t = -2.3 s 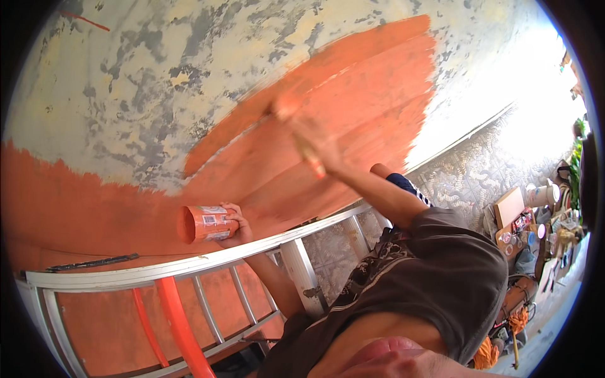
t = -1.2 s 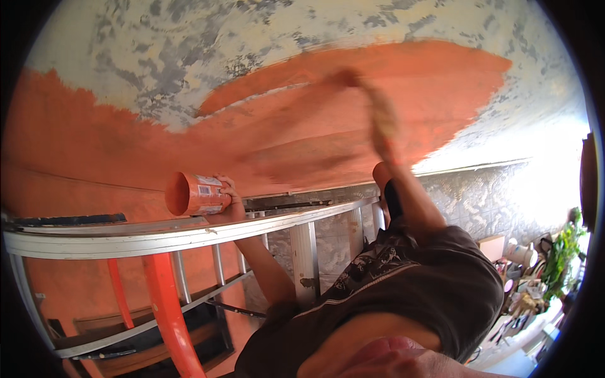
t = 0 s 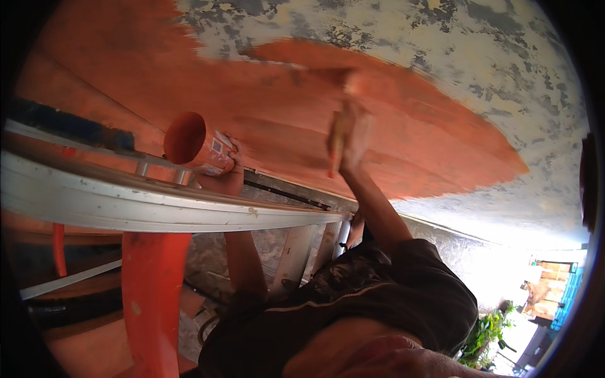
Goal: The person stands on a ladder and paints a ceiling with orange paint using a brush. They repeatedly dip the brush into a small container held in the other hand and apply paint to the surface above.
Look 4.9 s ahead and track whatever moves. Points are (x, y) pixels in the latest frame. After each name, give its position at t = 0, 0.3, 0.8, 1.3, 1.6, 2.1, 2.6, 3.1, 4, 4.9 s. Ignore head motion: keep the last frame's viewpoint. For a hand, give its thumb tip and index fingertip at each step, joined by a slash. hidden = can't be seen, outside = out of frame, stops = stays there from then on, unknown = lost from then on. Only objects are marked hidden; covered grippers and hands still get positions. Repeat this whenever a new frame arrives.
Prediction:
wooden paintbrush with orange tip: (344, 118) (268, 105) (339, 115) (255, 85) (462, 161) (363, 126) (521, 194) (517, 186) (514, 201) (377, 112)
small orange paint container: (200, 146) (192, 151) (200, 148) (191, 156) (198, 145) (198, 133) (200, 133) (202, 139) (201, 143) (212, 145)
left hand: (192, 159)/(216, 132) (185, 163)/(206, 135) (191, 161)/(213, 134) (182, 165)/(199, 139) (192, 156)/(217, 131) (194, 144)/(216, 117) (196, 145)/(217, 117) (193, 147)/(214, 121) (195, 152)/(213, 128) (193, 163)/(210, 141)
right hand: (335, 118)/(346, 97) (266, 105)/(260, 87) (332, 116)/(344, 101) (257, 96)/(250, 70) (459, 164)/(474, 154) (362, 125)/(368, 103) (518, 190)/(529, 184) (514, 185)/(517, 179) (510, 202)/(518, 196) (374, 108)/(387, 88)

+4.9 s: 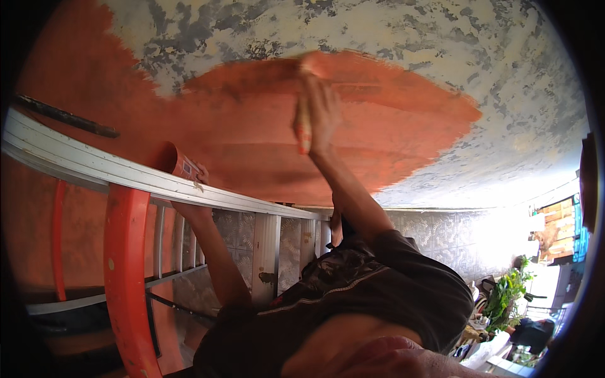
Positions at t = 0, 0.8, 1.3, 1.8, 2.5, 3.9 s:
wooden paintbrush with orange tip: (305, 99) (282, 102) (168, 110) (179, 112) (161, 123) (221, 117)
small orange paint container: (181, 164) (180, 163) (158, 177) (159, 204) (152, 209) (164, 195)
left hand: (168, 182)/(179, 161) (177, 183)/(186, 162) (162, 200)/(169, 179) (161, 201)/(167, 184) (155, 210)/(164, 187) (157, 212)/(165, 186)
right hand: (303, 98)/(306, 77) (277, 98)/(280, 80) (173, 112)/(159, 101) (178, 121)/(173, 102) (163, 126)/(153, 120) (215, 125)/(212, 119)

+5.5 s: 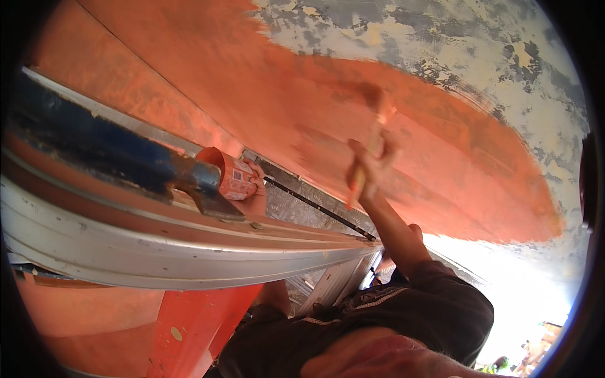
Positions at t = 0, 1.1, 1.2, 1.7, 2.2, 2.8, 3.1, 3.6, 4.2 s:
wooden paintbrush with orange tip: (372, 142) (259, 91) (267, 70) (326, 103) (456, 191) (435, 207) (449, 212) (450, 217) (454, 231)
small orange paint container: (231, 175) (217, 173) (221, 168) (232, 156) (216, 156) (194, 155) (192, 197) (202, 253) (322, 299)
left hand: (220, 183)/(236, 159) (214, 181)/(229, 156) (216, 177)/(232, 154) (226, 166)/(244, 143) (216, 164)/(229, 140) (174, 164)/(187, 142) (180, 211)/(185, 184) (203, 274)/(214, 239) (301, 306)/(336, 279)
right hand: (348, 147)/(352, 140) (274, 101)/(266, 81) (270, 79)/(262, 60) (325, 106)/(323, 90) (453, 192)/(453, 184) (441, 204)/(437, 196) (457, 208)/(451, 198) (459, 213)/(448, 204) (439, 235)/(429, 231)

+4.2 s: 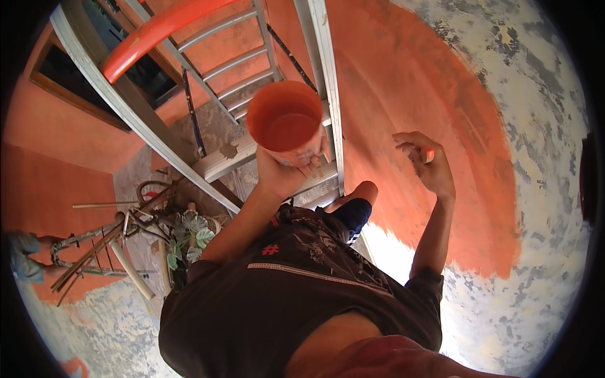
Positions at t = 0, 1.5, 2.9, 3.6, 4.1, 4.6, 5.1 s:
wooden paintbrush with orange tip: (419, 153) (385, 208) (392, 255) (382, 220) (402, 211) (404, 212) (388, 205)
small orange paint container: (286, 125) (365, 193) (383, 233) (372, 195) (392, 187) (400, 186) (379, 180)
aluminium stepladder with red rungs: (236, 109) (236, 109) (236, 109) (199, 156) (220, 154) (225, 146) (224, 147)
left hand: (267, 120)/(309, 114) (340, 179)/(360, 171) (162, 148)/(159, 133) (145, 148)/(151, 147) (141, 149)/(148, 151) (141, 148)/(148, 144) (140, 153)/(147, 148)
right hand: (405, 147)/(398, 138) (357, 214)/(368, 199) (385, 242)/(395, 235) (371, 204)/(393, 195) (396, 197)/(410, 191) (401, 195)/(412, 189) (382, 189)/(395, 182)

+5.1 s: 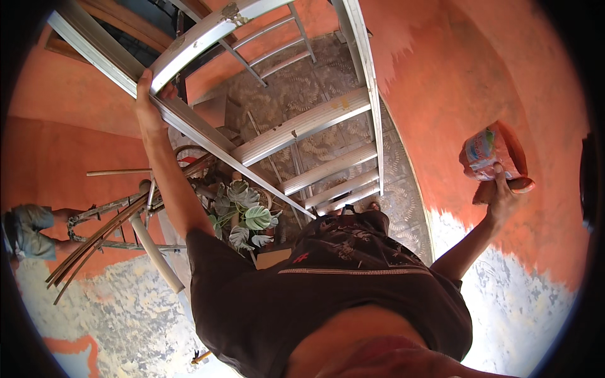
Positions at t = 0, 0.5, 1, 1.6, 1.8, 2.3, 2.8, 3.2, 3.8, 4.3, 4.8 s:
wooden paintbrush with orange tip: (499, 189) (498, 212) (504, 219) (513, 173) (514, 137) (555, 88) hidden hidden (550, 56) (515, 32) hidden
small orange paint container: (492, 153) (491, 178) (498, 187) (500, 145) (499, 109) (531, 49) (527, 37) (514, 30) (510, 23) (481, 18) (474, 13)
aluminium stepladder with red rungs: (274, 94) (277, 99) outside stops
left hand: (143, 73)/(158, 70) (140, 70)/(154, 71) (141, 69)/(124, 82) (145, 75)/(118, 91) (269, 75)/(255, 64) outside/(475, 11) outside/(516, 38) (494, 14)/(510, 41) (496, 12)/(516, 40) (464, 7)/(483, 24) (467, 0)/(485, 18)
right hand: (498, 165)/(507, 158) (494, 190)/(506, 184) (498, 198)/(500, 198) (498, 153)/(508, 142) (497, 115)/(503, 109) (527, 53)/(540, 50) unknown

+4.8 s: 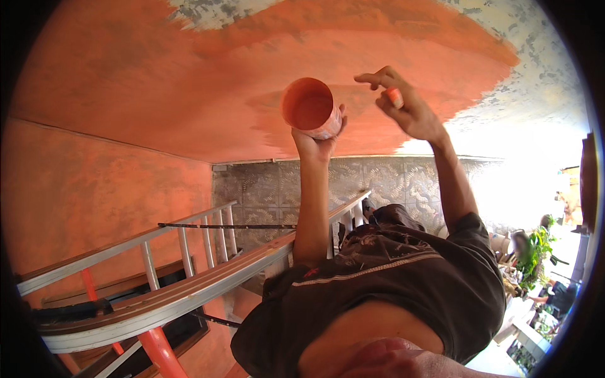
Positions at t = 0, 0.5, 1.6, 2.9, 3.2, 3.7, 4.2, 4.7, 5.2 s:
wooden paintbrush with orange tip: (392, 97) (422, 87) (329, 87) (355, 79) (361, 80) (380, 58) (319, 32) (322, 17) (310, 10)
small orange paint container: (312, 109) (319, 112) (322, 115) (326, 110) (327, 111) (303, 102) (281, 122) (266, 125) (252, 124)
left hand: (300, 107)/(316, 97) (296, 113)/(315, 101) (285, 113)/(309, 94) (289, 115)/(306, 98) (289, 112)/(308, 97) (281, 111)/(309, 93) (268, 131)/(291, 107) (250, 137)/(267, 111) (239, 136)/(253, 109)
right hand: (377, 102)/(362, 78) (418, 75)/(416, 81) (324, 95)/(328, 97) (362, 64)/(356, 70) (377, 65)/(367, 68) (405, 54)/(392, 53) (316, 31)/(307, 18) (327, 20)/(323, 6) (310, 27)/(306, 6)

